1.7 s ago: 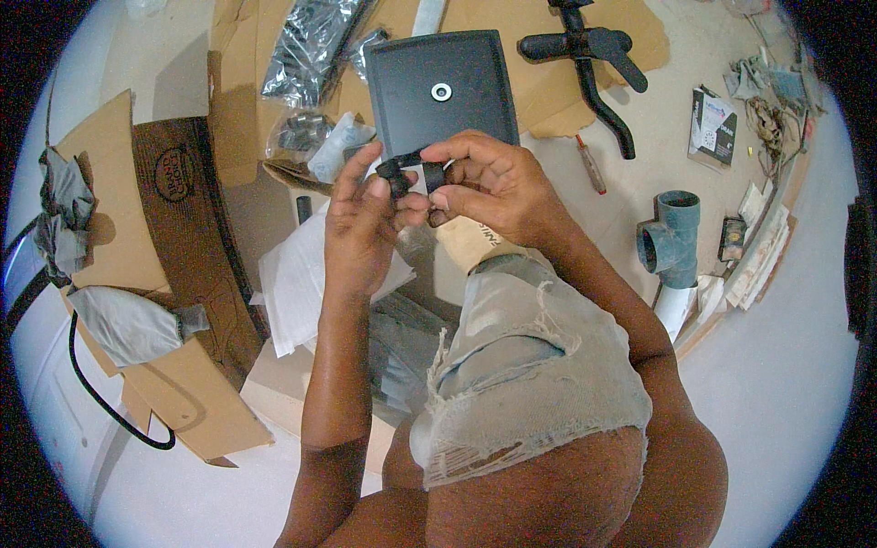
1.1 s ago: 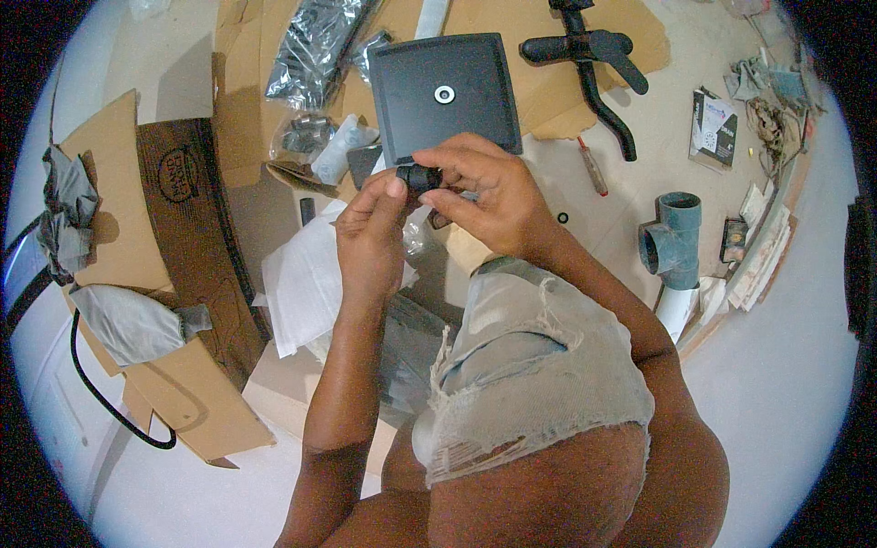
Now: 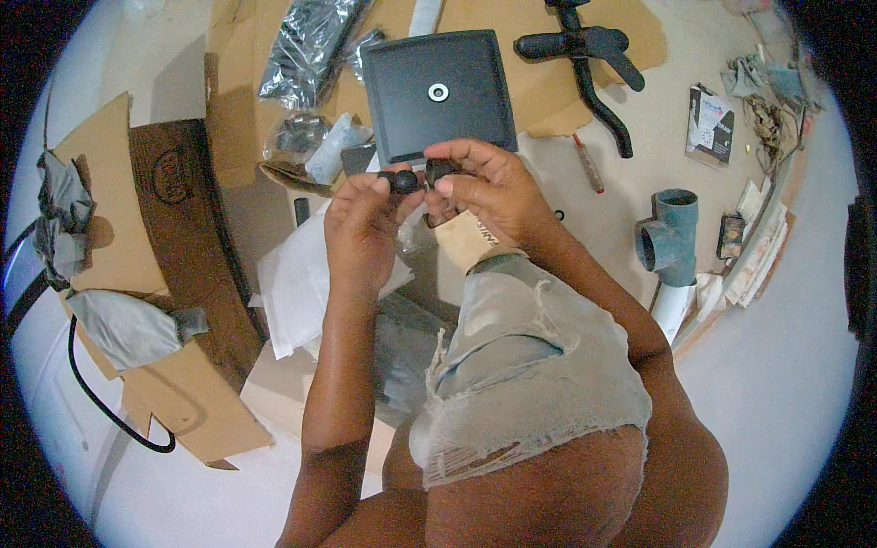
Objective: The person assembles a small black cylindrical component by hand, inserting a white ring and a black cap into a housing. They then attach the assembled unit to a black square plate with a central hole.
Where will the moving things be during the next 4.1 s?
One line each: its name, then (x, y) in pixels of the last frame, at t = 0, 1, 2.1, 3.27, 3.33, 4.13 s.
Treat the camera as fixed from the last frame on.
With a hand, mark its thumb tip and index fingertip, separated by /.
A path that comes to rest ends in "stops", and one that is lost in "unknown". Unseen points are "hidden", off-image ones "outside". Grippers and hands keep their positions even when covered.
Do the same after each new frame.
black cylindrical collar nut: (438, 171) (449, 165) (455, 171) (451, 200) (451, 199) (450, 190)
black ball-joint connector: (399, 181) (418, 199) (440, 190) (432, 195) (431, 194) (424, 183)
small white ring: hidden (430, 176) (426, 182) hidden hidden (474, 156)
left hand: (376, 182)/(392, 173) (404, 177)/(421, 158) (433, 204)/(418, 176) (406, 187)/(431, 175) (404, 185)/(431, 173) (395, 168)/(427, 159)
right hand: (442, 187)/(429, 160) (454, 186)/(448, 153) (464, 176)/(458, 160) (442, 218)/(431, 178) (450, 218)/(435, 180) (480, 150)/(479, 151)

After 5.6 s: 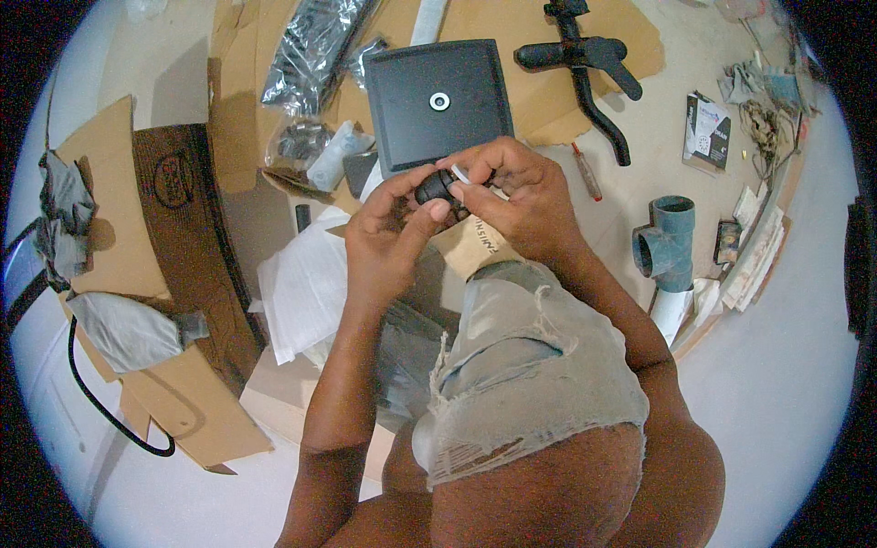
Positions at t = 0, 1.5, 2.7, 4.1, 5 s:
small white ring: (460, 174) (462, 167) (448, 186) (457, 205) (458, 205)
left hand: (444, 207)/(431, 172) (421, 194)/(423, 166) (425, 190)/(446, 165) (447, 210)/(437, 171) (449, 224)/(436, 168)
right hand: (455, 191)/(474, 180) (475, 168)/(467, 166) (469, 195)/(451, 164) (477, 203)/(460, 184) (478, 205)/(462, 182)

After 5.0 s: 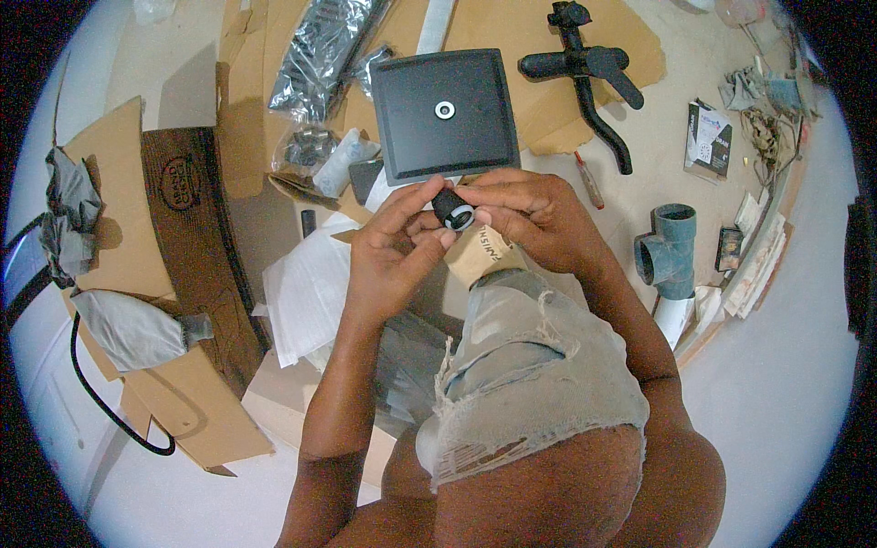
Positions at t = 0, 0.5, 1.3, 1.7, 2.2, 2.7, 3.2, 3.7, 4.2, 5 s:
black cylindrical collar nut: (449, 207) (451, 214) (457, 193) (444, 191) (450, 190) (465, 195) (455, 200) (455, 199) (460, 196) (466, 208)
small white ring: (462, 218) (457, 218) (467, 196) (473, 177) (461, 184) (466, 194) (455, 200) (457, 200) (469, 199) (469, 213)
left hand: (452, 237)/(440, 181) (443, 232)/(446, 188) (456, 211)/(449, 180) (447, 206)/(437, 178) (451, 202)/(441, 176) (449, 203)/(455, 182) (437, 202)/(452, 180) (438, 200)/(447, 175) (461, 217)/(453, 175) (453, 230)/(462, 180)
right hand: (481, 218)/(465, 195) (480, 213)/(464, 196) (474, 218)/(459, 182) (482, 191)/(486, 181) (476, 206)/(475, 199) (476, 214)/(467, 178) (465, 224)/(454, 189) (478, 212)/(458, 181) (488, 203)/(461, 181) (490, 214)/(480, 198)

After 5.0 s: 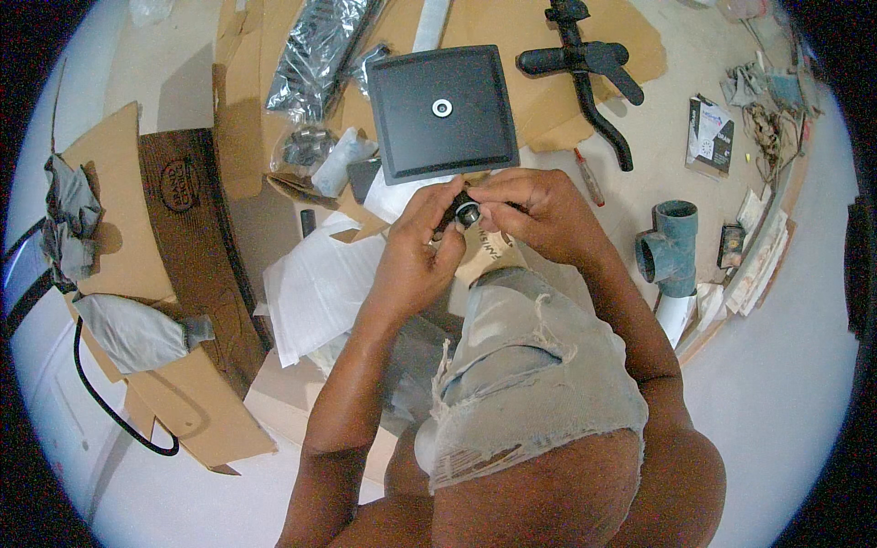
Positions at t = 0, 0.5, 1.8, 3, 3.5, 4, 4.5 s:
small white ring: (467, 212) (457, 205) (447, 214) hidden hidden hidden hidden
left hand: (451, 229)/(460, 179) (447, 216)/(458, 188) (433, 207)/(452, 194) (443, 230)/(442, 203) (456, 235)/(452, 201) (460, 232)/(451, 205) (465, 238)/(461, 202)

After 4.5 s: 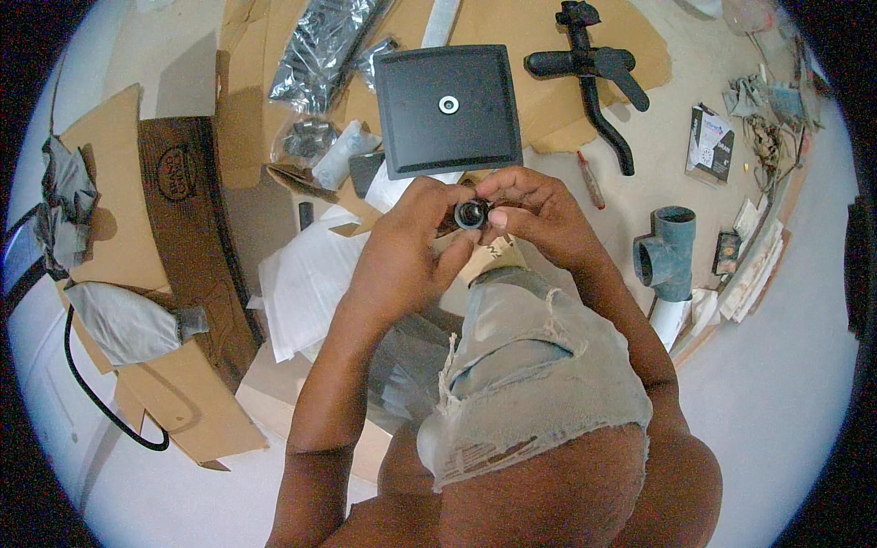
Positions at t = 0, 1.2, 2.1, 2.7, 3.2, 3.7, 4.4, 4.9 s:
black cylindrical collar nut: (470, 214) (471, 200) (465, 203) (464, 203) (463, 202) (465, 209) (455, 231) (448, 225)
black ball-joint connector: (470, 215) (471, 200) hidden hidden hidden hidden (441, 229) (435, 219)
left hand: (470, 236)/(467, 199) (459, 212)/(460, 187) (467, 225)/(464, 185) (463, 224)/(462, 179) (462, 221)/(462, 179) (463, 230)/(468, 188) (447, 245)/(455, 215) (426, 225)/(453, 208)
right hand: (491, 220)/(478, 197) (492, 206)/(477, 179) (470, 201)/(475, 192) (469, 201)/(467, 197) (474, 189)/(461, 190) (477, 218)/(483, 205) (480, 245)/(498, 229) (484, 201)/(483, 202)

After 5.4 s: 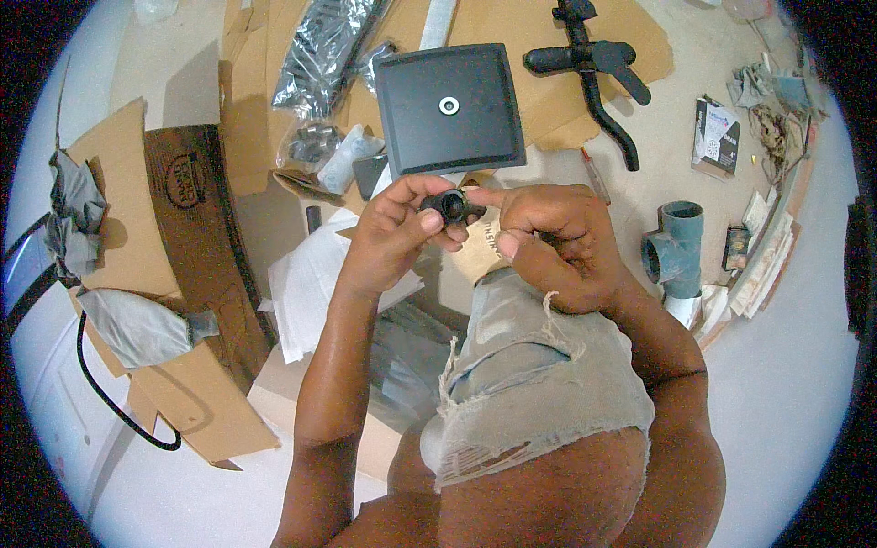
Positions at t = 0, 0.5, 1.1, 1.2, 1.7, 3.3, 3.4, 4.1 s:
black ball-joint connector: (432, 204) (437, 196) (438, 192) (438, 194) (444, 199) (462, 201) (462, 208) (464, 201)
left hand: (435, 214)/(448, 186) (443, 203)/(451, 175) (450, 199)/(452, 169) (457, 204)/(459, 172) (422, 205)/(450, 172) (436, 207)/(462, 183) (435, 209)/(462, 186) (441, 198)/(464, 178)
right hand: (509, 238)/(518, 255) (494, 249)/(498, 245) (497, 240)/(510, 246) (493, 241)/(504, 244) (493, 223)/(491, 174) (468, 230)/(466, 187) (468, 231)/(466, 189) (471, 225)/(463, 180)

